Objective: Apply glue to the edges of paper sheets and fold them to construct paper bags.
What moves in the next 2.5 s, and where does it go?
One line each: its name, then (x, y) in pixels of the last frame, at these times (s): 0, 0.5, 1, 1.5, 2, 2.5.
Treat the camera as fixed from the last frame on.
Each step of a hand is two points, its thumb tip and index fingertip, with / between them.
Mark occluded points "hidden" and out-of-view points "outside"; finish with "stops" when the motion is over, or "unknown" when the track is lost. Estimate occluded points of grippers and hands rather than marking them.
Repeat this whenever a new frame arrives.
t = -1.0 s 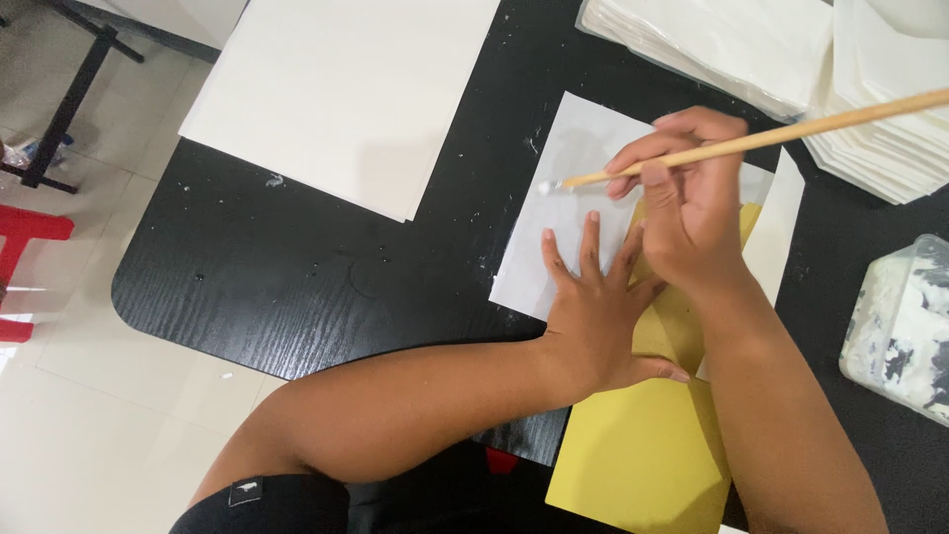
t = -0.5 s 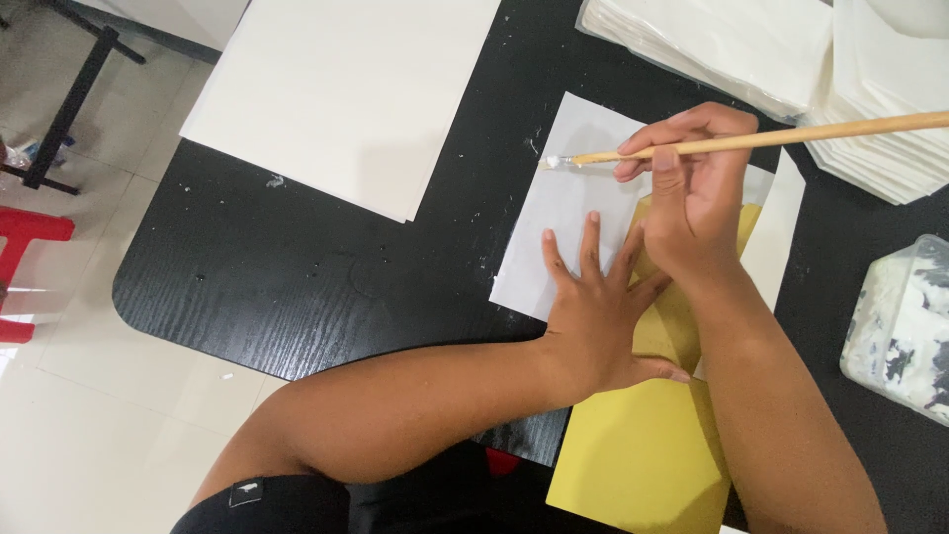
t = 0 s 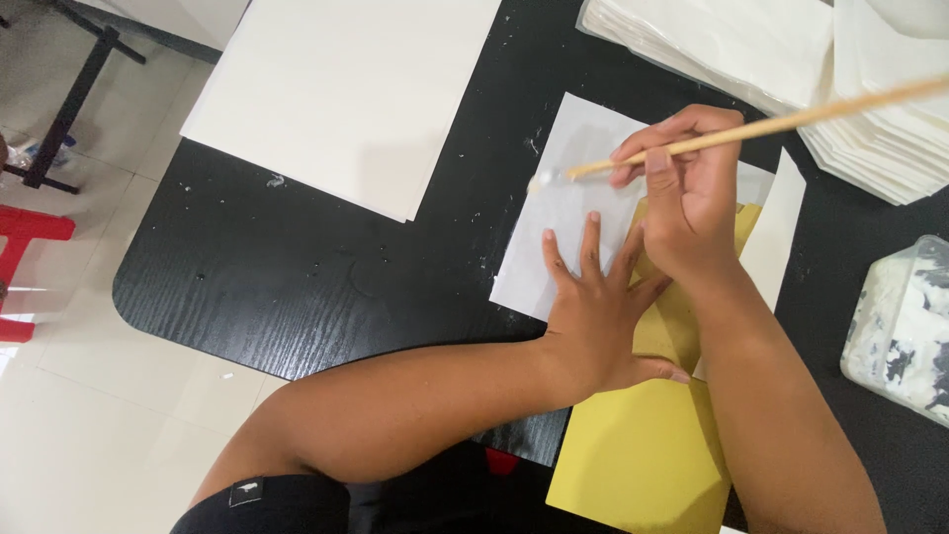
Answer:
wooden glue brush: (749, 131) (741, 132) (652, 71) (640, 70) (628, 91) (656, 72)
right hand: (657, 147)/(667, 134) (679, 126)/(702, 126) (632, 55)/(652, 56) (619, 65)/(633, 62) (574, 128)/(587, 122) (624, 70)/(634, 72)

